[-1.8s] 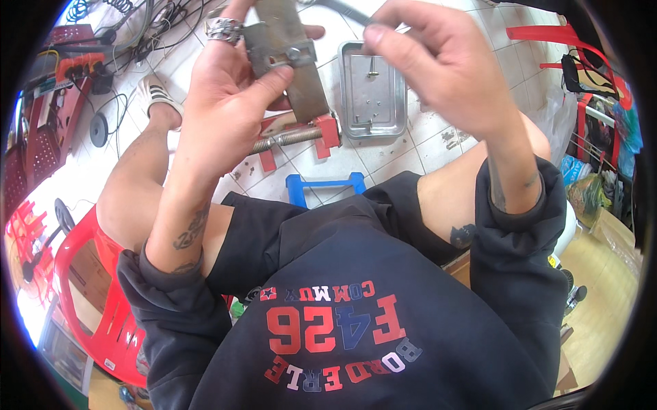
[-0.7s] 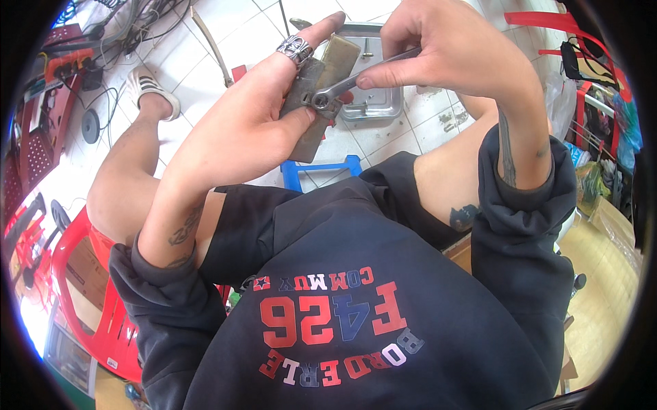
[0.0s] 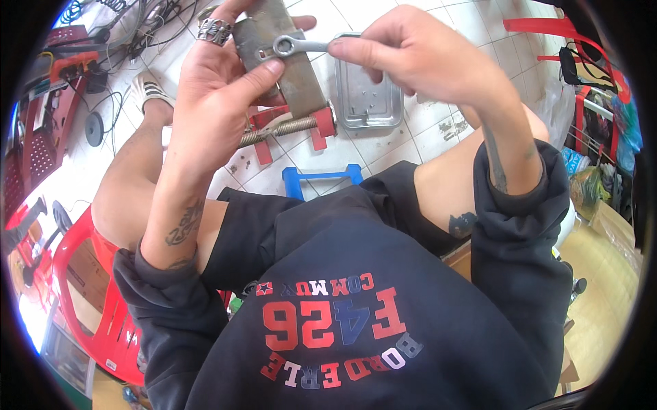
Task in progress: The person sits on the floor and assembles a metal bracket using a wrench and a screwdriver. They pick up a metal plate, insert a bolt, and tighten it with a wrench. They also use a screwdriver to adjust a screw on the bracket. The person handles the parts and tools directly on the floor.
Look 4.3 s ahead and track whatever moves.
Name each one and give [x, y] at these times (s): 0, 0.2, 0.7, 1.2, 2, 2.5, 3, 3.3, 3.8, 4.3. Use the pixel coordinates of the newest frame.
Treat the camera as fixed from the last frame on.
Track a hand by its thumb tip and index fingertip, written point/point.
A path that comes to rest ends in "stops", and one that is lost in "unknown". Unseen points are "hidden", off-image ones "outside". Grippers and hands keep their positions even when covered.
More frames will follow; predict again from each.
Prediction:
metal bracket assembly: [279, 53] [273, 42] [307, 68] [307, 66] [306, 70] [314, 65] [310, 65] [313, 67] [330, 80] [319, 77]
steel combination wrench: [334, 47] [317, 58] [361, 38] [382, 27] [375, 32] [362, 10] [355, 13] [358, 13] [415, 53] [404, 12]
silver hex bolt: [284, 45] [273, 34] [315, 71] [314, 67] [310, 70] [319, 61] [316, 64] [320, 66] [335, 78] [329, 74]
left hand: [287, 66]/outside [278, 3]/outside [305, 80]/outside [287, 46]/outside [289, 51]/outside [290, 55]/outside [294, 52]/outside [295, 50]/outside [307, 66]/outside [303, 62]/outside
right hand: [341, 51]/[377, 78] [318, 58]/[342, 107] [375, 55]/[369, 48] [410, 46]/[382, 32] [399, 48]/[391, 43] [331, 49]/[339, 52] [330, 42]/[341, 54] [340, 27]/[341, 32] [422, 59]/[419, 50] [399, 52]/[416, 37]

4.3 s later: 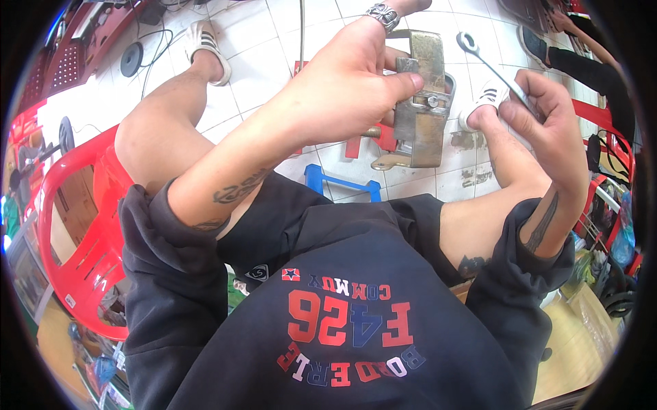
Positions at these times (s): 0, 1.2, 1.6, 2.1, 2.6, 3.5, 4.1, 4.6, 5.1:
metal bracket assembly: [423, 100] [418, 75] [416, 89] [407, 140] [402, 155] [398, 139] [395, 51] [412, 130] [398, 99]
steel combination wrench: [503, 78] [472, 50] [487, 112] [457, 145] [458, 156] [448, 131] [462, 64] [466, 133] [452, 96]
silver hex bolt: [432, 101] [427, 76] [422, 93] [410, 149] [402, 163] [400, 144] [401, 49] [412, 145] [402, 100]
left hand: [419, 82]/[420, 11] [412, 56]/outside [414, 71]/outside [399, 127]/[448, 78] [399, 140]/[446, 89] [401, 120]/[431, 66] [379, 34]/outside [408, 117]/[439, 51] [396, 83]/[400, 20]
right hand: [489, 108]/[501, 100] [446, 88]/[471, 104] [490, 121]/[489, 106] [467, 150]/[468, 141] [463, 155]/[477, 137] [455, 132]/[477, 131] [477, 84]/[469, 87] [476, 129]/[482, 125] [462, 99]/[477, 111]

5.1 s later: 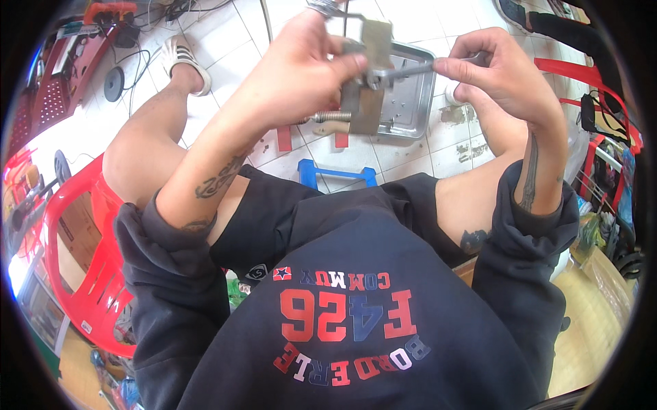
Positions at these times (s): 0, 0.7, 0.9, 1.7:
metal bracket assembly: [369, 78] outside [368, 36] [392, 95]
steel combination wrench: [427, 68] [464, 3] outside [453, 73]
silver hex bolt: [376, 79] outside [376, 39] [397, 103]
left hand: [363, 61]/outside outside [357, 18]/[336, 4] [385, 83]/[388, 13]
right hand: [437, 68]/[456, 80] [462, 34]/[427, 45] [485, 31]/[471, 22] [468, 61]/[476, 58]

